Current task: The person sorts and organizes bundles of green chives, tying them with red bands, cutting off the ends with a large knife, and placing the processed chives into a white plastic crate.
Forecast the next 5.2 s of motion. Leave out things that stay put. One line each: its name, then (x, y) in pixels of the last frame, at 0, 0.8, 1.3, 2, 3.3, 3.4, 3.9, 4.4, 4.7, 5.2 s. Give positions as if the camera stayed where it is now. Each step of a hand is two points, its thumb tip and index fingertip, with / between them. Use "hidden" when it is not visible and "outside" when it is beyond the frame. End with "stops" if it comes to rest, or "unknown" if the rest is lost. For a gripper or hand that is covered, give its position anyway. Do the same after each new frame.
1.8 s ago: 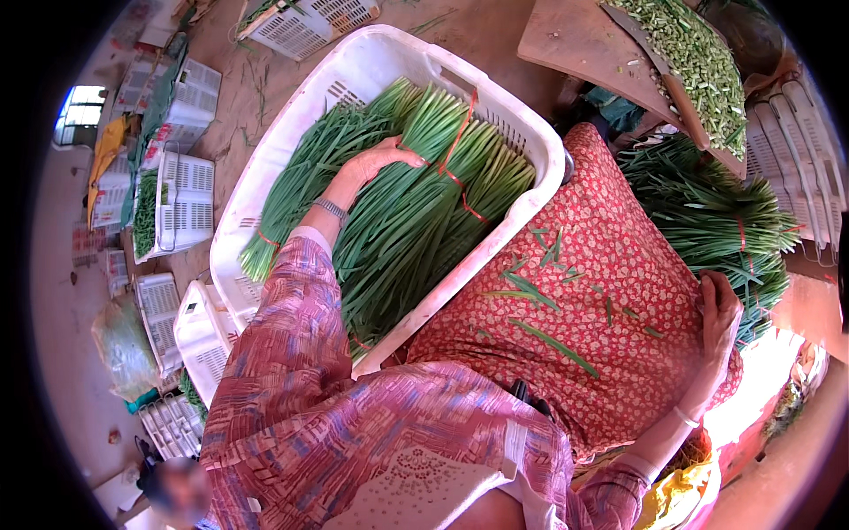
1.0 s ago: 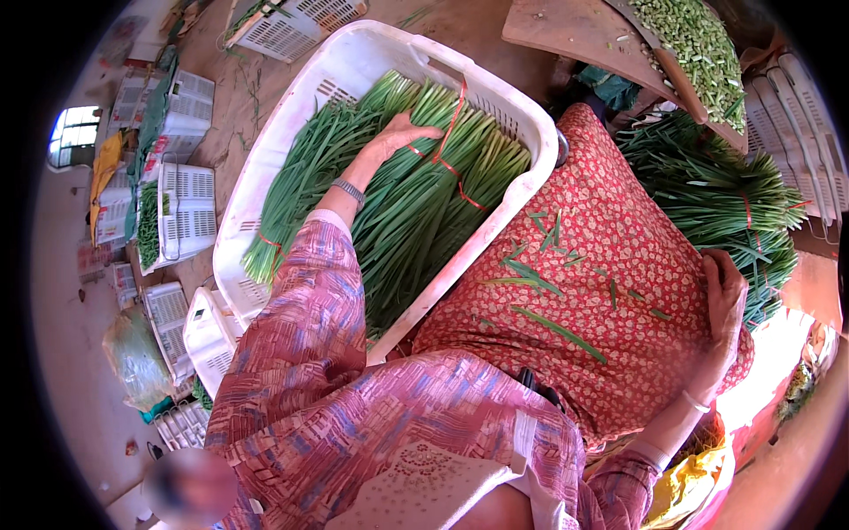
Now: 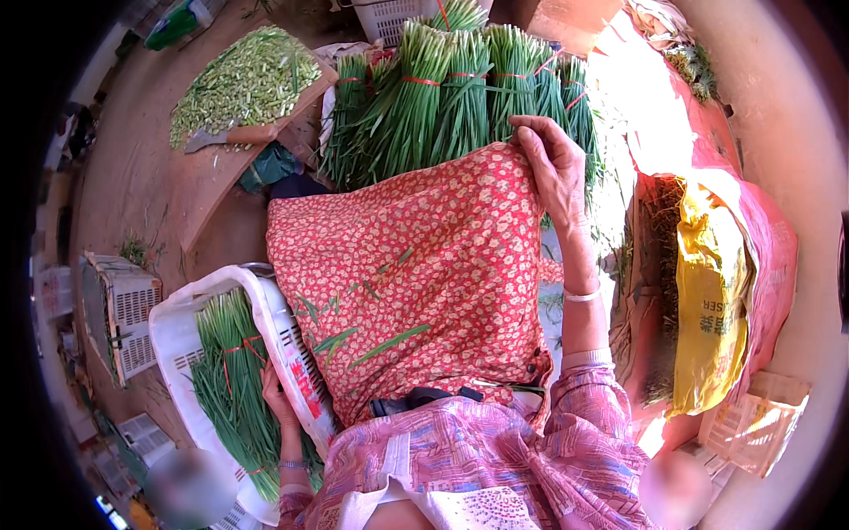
chive bundle tied with red band: (577, 119) (573, 116) (580, 116) outside (164, 242) stops
large knife with wooden handle: (228, 135) (228, 135) (228, 135) (228, 135) (216, 103) (209, 119) (206, 155) (209, 153) (207, 154) (200, 161)
left hand: (286, 375)/(283, 363) (245, 370)/(267, 363) (217, 332)/(231, 327) outside (221, 184)/(179, 149) (216, 184)/(177, 154) (210, 179)/(188, 166) (212, 176)/(189, 164) (215, 180)/(191, 171) (213, 183)/(186, 163)
right hand: (524, 131)/(516, 123) (569, 117)/(594, 117) (579, 123)/(598, 124) (470, 33)/outside (229, 122)/(237, 106) (224, 141)/(232, 123) (231, 171)/(239, 155) (230, 164)/(241, 149) (227, 165)/(239, 149) (233, 168)/(230, 128)

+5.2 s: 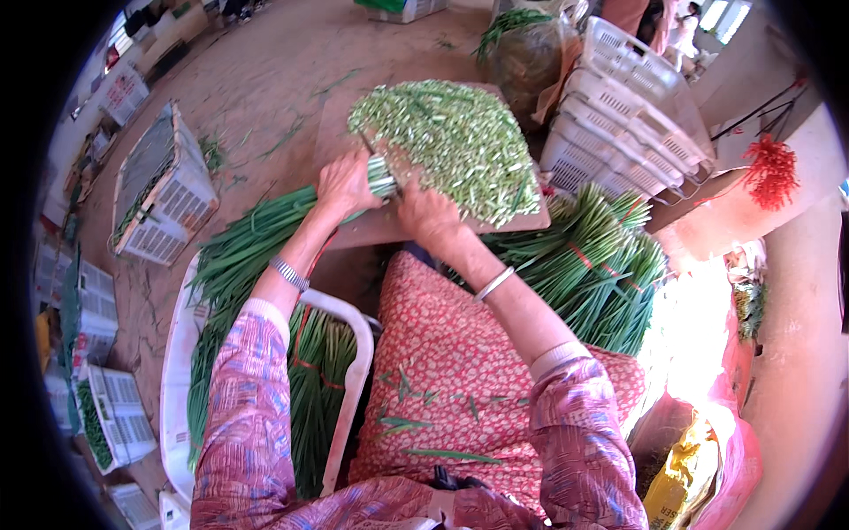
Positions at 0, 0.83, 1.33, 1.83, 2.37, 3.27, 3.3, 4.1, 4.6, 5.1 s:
chive bundle tied with red band: (289, 216) (280, 236) (297, 211) (288, 257) (280, 317) (284, 283) (285, 283) (289, 281) (322, 279) (439, 314)
large knife with wooden handle: (386, 172) (407, 174) stops
left hand: (377, 201)/(365, 156) (302, 192)/(298, 185) (323, 230)/(353, 202) (288, 239)/(330, 208) (294, 265)/(330, 237) (308, 292)/(322, 252) (317, 293)/(329, 251) (313, 268)/(319, 243) (397, 308)/(376, 264) (394, 348)/(435, 310)
right hand: (408, 207)/(429, 167) (353, 229)/(318, 183) (355, 276)/(344, 191) (536, 360)/(543, 333) (464, 389)/(448, 379) (489, 356)/(494, 342) (489, 351)/(494, 335) (481, 369)/(470, 353) (407, 376)/(450, 286) (466, 378)/(426, 354)

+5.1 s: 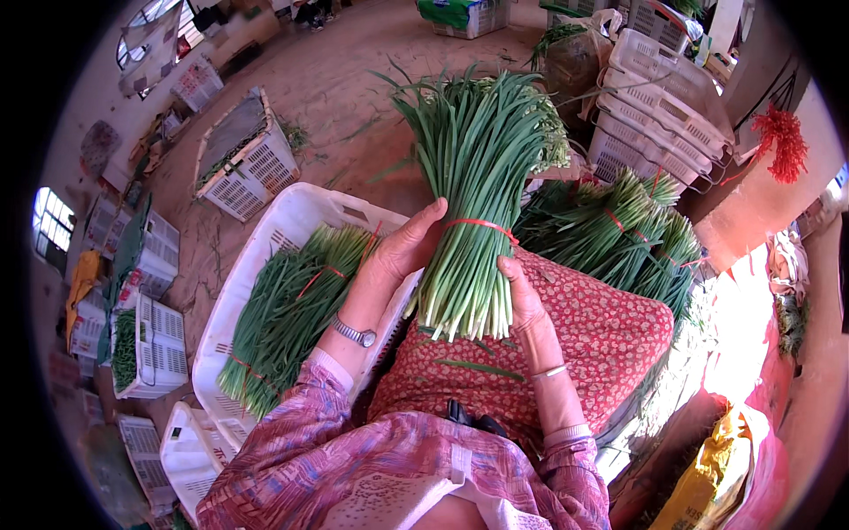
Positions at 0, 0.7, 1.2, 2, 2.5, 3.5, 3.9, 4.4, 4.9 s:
chive bundle tied with red band: (478, 199) (436, 230) (431, 227) (432, 252) (428, 281) (452, 293) (483, 297) stops
left hand: (442, 196)/(476, 200) (438, 245)/(441, 213) (430, 260)/(429, 221) (408, 271)/(414, 241) (404, 308)/(407, 282) (436, 308)/(439, 293) (454, 324)/(448, 296) (461, 328)/(451, 303) (456, 321)/(453, 295)
right hand: (497, 259)/(467, 252) (519, 179)/(517, 167) (490, 190)/(497, 183) (503, 253)/(514, 228) (552, 227)/(556, 212) (580, 169)/(600, 135) (556, 154)/(554, 149) (527, 200)/(526, 187) (529, 175)/(534, 170)

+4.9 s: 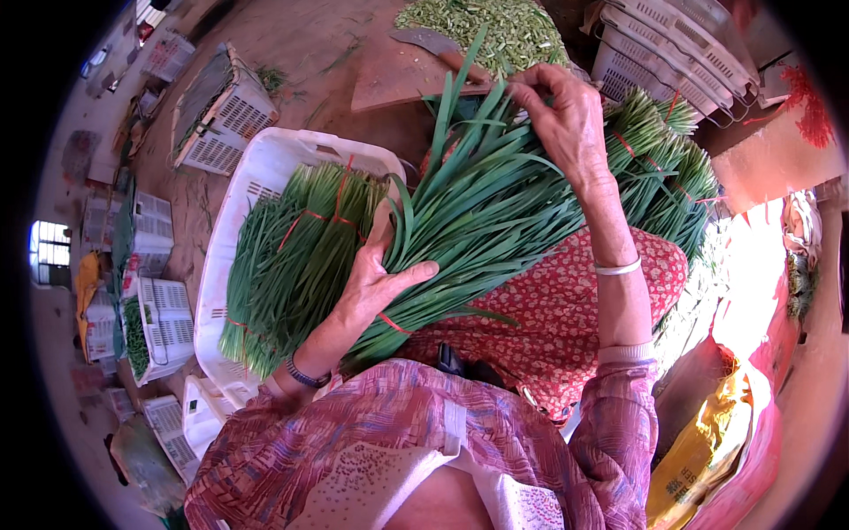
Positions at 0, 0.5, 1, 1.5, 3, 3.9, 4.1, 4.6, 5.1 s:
chive bundle tied with red band: (458, 238) (400, 216) (406, 199) (408, 202) (405, 199) (491, 193) (481, 172) (490, 182) (492, 187)
left hand: (434, 267)/(430, 235) (368, 202)/(375, 184) (380, 208)/(383, 187) (380, 212)/(384, 191) (382, 202)/(381, 180) (479, 140)/(504, 149) (477, 159)/(485, 140) (482, 185)/(488, 152) (498, 188)/(499, 158)
right hand: (511, 90)/(519, 84) (510, 194)/(518, 174) (568, 149)/(563, 133) (511, 143)/(515, 127) (560, 131)/(565, 122) (521, 235)/(479, 236) (518, 210)/(516, 181) (635, 126)/(639, 123) (460, 142)/(459, 127)

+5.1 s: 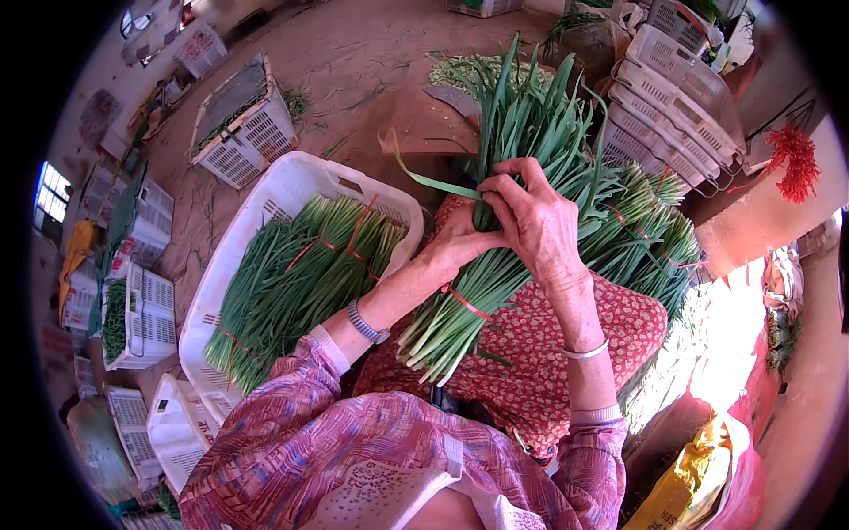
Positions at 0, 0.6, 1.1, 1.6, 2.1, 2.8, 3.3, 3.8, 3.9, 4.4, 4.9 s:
chive bundle tied with red band: (511, 238) (417, 238) (388, 261) (389, 258) (403, 253) (418, 252) (410, 262) (403, 261) (405, 261) (404, 261) (404, 269)
left hand: (515, 240)/(517, 215) (396, 267)/(407, 217) (371, 281)/(366, 243) (372, 283)/(367, 244) (372, 283)/(364, 244) (371, 287)/(377, 243) (372, 291)/(386, 245) (368, 286)/(379, 243) (368, 285)/(378, 243) (368, 289)/(380, 244) (369, 288)/(388, 248)
right hand: (492, 197)/(493, 185) (628, 182)/(618, 168) (544, 230)/(535, 228) (506, 215)/(499, 208) (472, 201)/(471, 206) (488, 217)/(499, 208) (558, 192)/(535, 198) (524, 232)/(520, 234) (511, 234)/(510, 232) (533, 221)/(524, 225) (596, 216)/(585, 213)

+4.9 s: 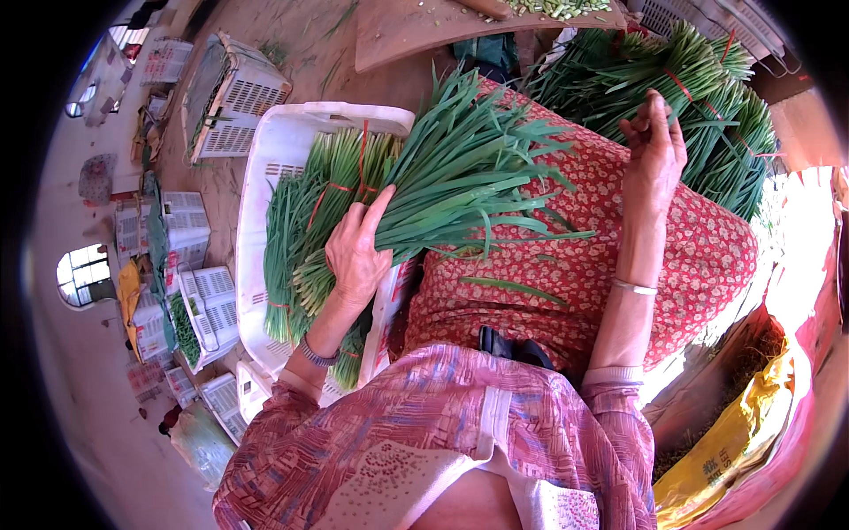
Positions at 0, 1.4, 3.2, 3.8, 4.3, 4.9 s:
chive bundle tied with red band: (418, 201) (424, 203) (398, 201) (437, 240) (453, 239) (428, 232)
left hand: (384, 235)/(388, 186) (382, 241)/(393, 189) (381, 226)/(372, 181) (420, 247)/(433, 205) (452, 255)/(464, 215) (409, 225)/(422, 202)
right hand: (659, 97)/(641, 92) (592, 51)/(603, 24) (591, 87)/(596, 88) (600, 129)/(581, 121) (500, 218)/(520, 215) (507, 241)/(517, 204)

